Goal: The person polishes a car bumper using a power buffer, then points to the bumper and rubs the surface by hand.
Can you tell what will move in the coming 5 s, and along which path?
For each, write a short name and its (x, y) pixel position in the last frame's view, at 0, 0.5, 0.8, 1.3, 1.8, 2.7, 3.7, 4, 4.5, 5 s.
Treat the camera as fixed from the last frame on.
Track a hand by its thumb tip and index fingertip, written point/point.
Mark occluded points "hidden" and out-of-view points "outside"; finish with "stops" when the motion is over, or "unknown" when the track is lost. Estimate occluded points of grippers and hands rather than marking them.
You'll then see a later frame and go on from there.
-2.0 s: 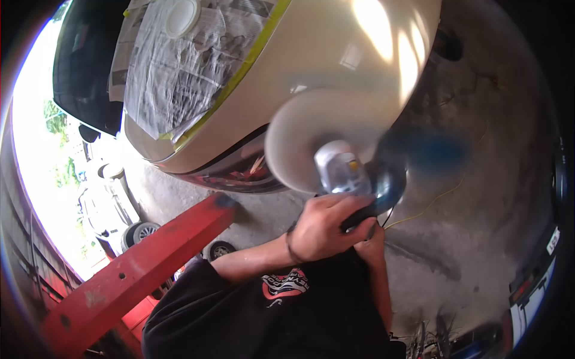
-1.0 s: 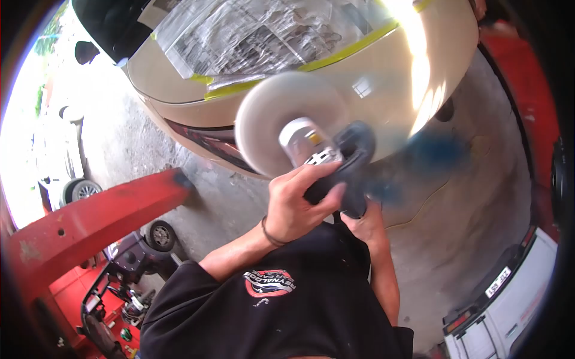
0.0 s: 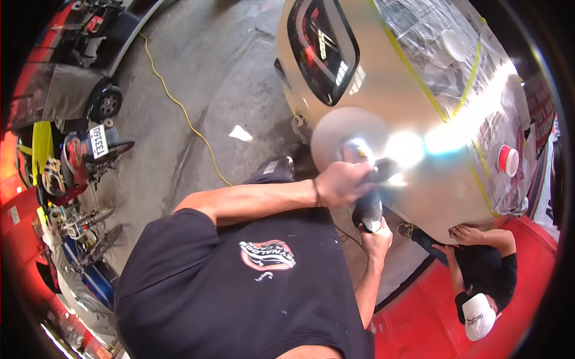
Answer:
power buffer with white pad: (362, 166) (379, 111) (373, 129) (389, 111) (350, 152) (382, 125) (336, 185) (363, 145) (347, 158) (386, 71)
left hand: (372, 188)/(371, 171) (387, 122)/(383, 111) (375, 142)/(370, 129) (404, 131)/(394, 118) (350, 172)/(343, 156) (398, 143)/(389, 131) (322, 188)/(318, 179) (360, 150)/(348, 137) (356, 172)/(344, 161) (409, 79)/(392, 63)
right hand: (365, 224)/(373, 219) (400, 184)/(408, 179) (403, 191)/(410, 183) (431, 174)/(436, 166) (391, 194)/(395, 181) (417, 180)/(421, 176) (380, 207)/(384, 195) (402, 188)/(407, 176) (373, 209)/(380, 203) (371, 147)/(378, 145)

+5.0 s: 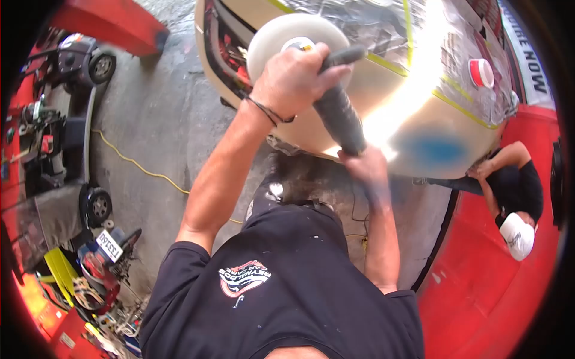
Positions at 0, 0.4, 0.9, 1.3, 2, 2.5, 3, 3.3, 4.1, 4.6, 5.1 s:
power buffer with white pad: (319, 72) (404, 136) (372, 129) (257, 104) (259, 110) (287, 157) (307, 180) (309, 180) (308, 179) (286, 168) (276, 162)
left hand: (345, 73)/(320, 64) (441, 174)/(432, 162) (382, 169)/(386, 157) (252, 127)/(260, 115) (254, 142)/(259, 129) (278, 197)/(282, 189) (297, 223)/(296, 213) (307, 217)/(313, 212) (296, 203)/(299, 197) (272, 192)/(278, 189) (261, 191)/(264, 187)
right hand: (345, 152)/(351, 143) (375, 193)/(378, 192) (316, 175)/(319, 178) (237, 159)/(246, 155) (230, 160)/(239, 157) (229, 172)/(232, 173) (247, 187)/(256, 179) (266, 189)/(274, 184) (291, 184)/(297, 181) (285, 175)/(290, 172) (280, 180)/(285, 176)

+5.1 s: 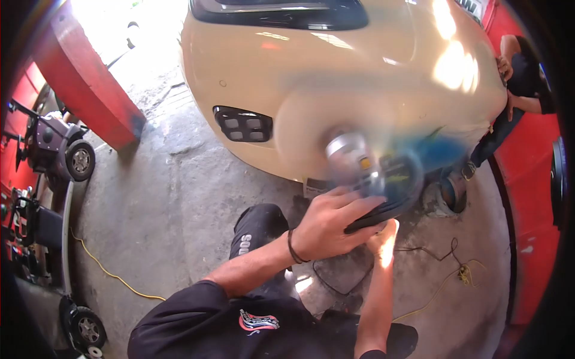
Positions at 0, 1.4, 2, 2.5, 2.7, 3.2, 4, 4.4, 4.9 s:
power buffer with white pad: (358, 169) (476, 104) (438, 82) (421, 100) (439, 129) (331, 141) (357, 173) (390, 161) (426, 169)
left hand: (370, 225)/(382, 198) (508, 68)/(511, 85) (464, 33)/(473, 48) (466, 102)/(470, 112) (481, 157)/(482, 161) (290, 172)/(319, 170) (384, 228)/(385, 228) (435, 223)/(429, 224) (450, 218)/(445, 219)
right hand: (363, 224)/(369, 213) (462, 228)/(467, 228) (443, 229)/(450, 224) (397, 224)/(404, 220) (391, 222)/(396, 221) (337, 206)/(348, 195) (304, 210)/(310, 199) (306, 210)/(309, 200) (360, 210)/(364, 200)

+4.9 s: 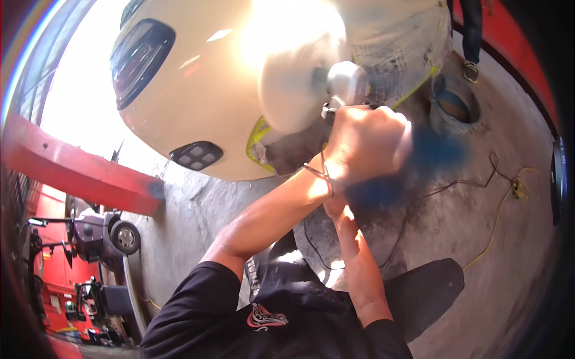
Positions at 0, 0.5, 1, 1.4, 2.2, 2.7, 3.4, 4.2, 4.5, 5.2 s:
power buffer with white pad: (344, 94) (283, 154) (310, 120) (298, 153) (259, 161) (311, 130) (249, 103) (168, 144) (188, 85) (137, 100)
left hand: (401, 134)/(392, 139) (297, 196)/(294, 194) (330, 177)/(320, 173) (304, 208)/(303, 196) (238, 209)/(232, 199) (182, 287)/(157, 262) (205, 149)/(221, 149) (121, 181)/(129, 174) (118, 117)/(124, 121) (75, 120)/(91, 133)
right hand: (311, 178)/(316, 165) (284, 198)/(285, 186) (300, 192)/(301, 180) (301, 212)/(303, 200) (290, 202)/(294, 191) (276, 200)/(278, 189) (276, 191)/(281, 180) (252, 209)/(261, 191) (291, 211)/(309, 194) (241, 199)/(252, 184)

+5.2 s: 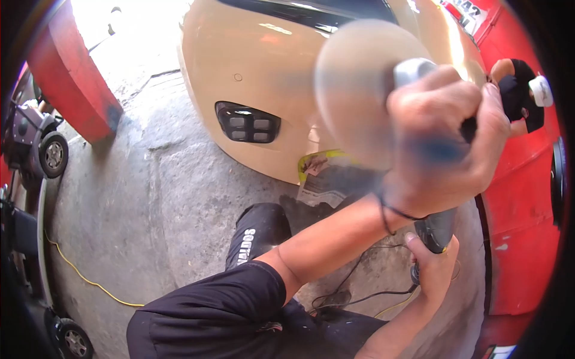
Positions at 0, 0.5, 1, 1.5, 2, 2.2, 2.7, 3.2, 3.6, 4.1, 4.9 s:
power buffer with white pad: (418, 99) (404, 105) (435, 149) (382, 156) (415, 167) (438, 173) (369, 188) (410, 176) (338, 199) (395, 185) (336, 200)
left hand: (485, 94)/(469, 131) (446, 133)/(457, 127) (456, 193)/(464, 197) (410, 207)/(405, 197) (445, 193)/(449, 189) (468, 205)/(457, 214) (402, 235)/(404, 236) (441, 224)/(431, 224) (360, 237)/(364, 238) (408, 234)/(404, 228) (340, 235)/(341, 211)
right hand: (411, 239)/(420, 231) (391, 233)/(402, 223) (374, 218)/(379, 216) (332, 211)/(342, 206) (381, 246)/(392, 235) (379, 245)/(386, 240) (327, 221)/(335, 211) (329, 223)/(329, 214) (296, 229)/(304, 217) (330, 228)/(340, 218) (368, 242)/(376, 227)

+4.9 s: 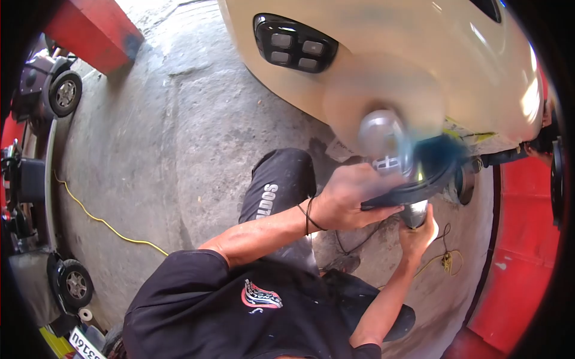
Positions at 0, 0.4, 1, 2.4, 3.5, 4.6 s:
power buffer with white pad: (389, 160) (390, 164) (384, 164) (387, 163) (454, 164) hidden
left hand: (391, 207)/(405, 180) (386, 211)/(392, 178) (379, 205)/(382, 173) (388, 208)/(394, 174) (477, 234)/(481, 220) unknown
right hand: (405, 217)/(419, 203) (425, 231)/(438, 218) (425, 227)/(439, 210) (420, 221)/(432, 208) (362, 185)/(365, 180) (520, 219)/(501, 199)

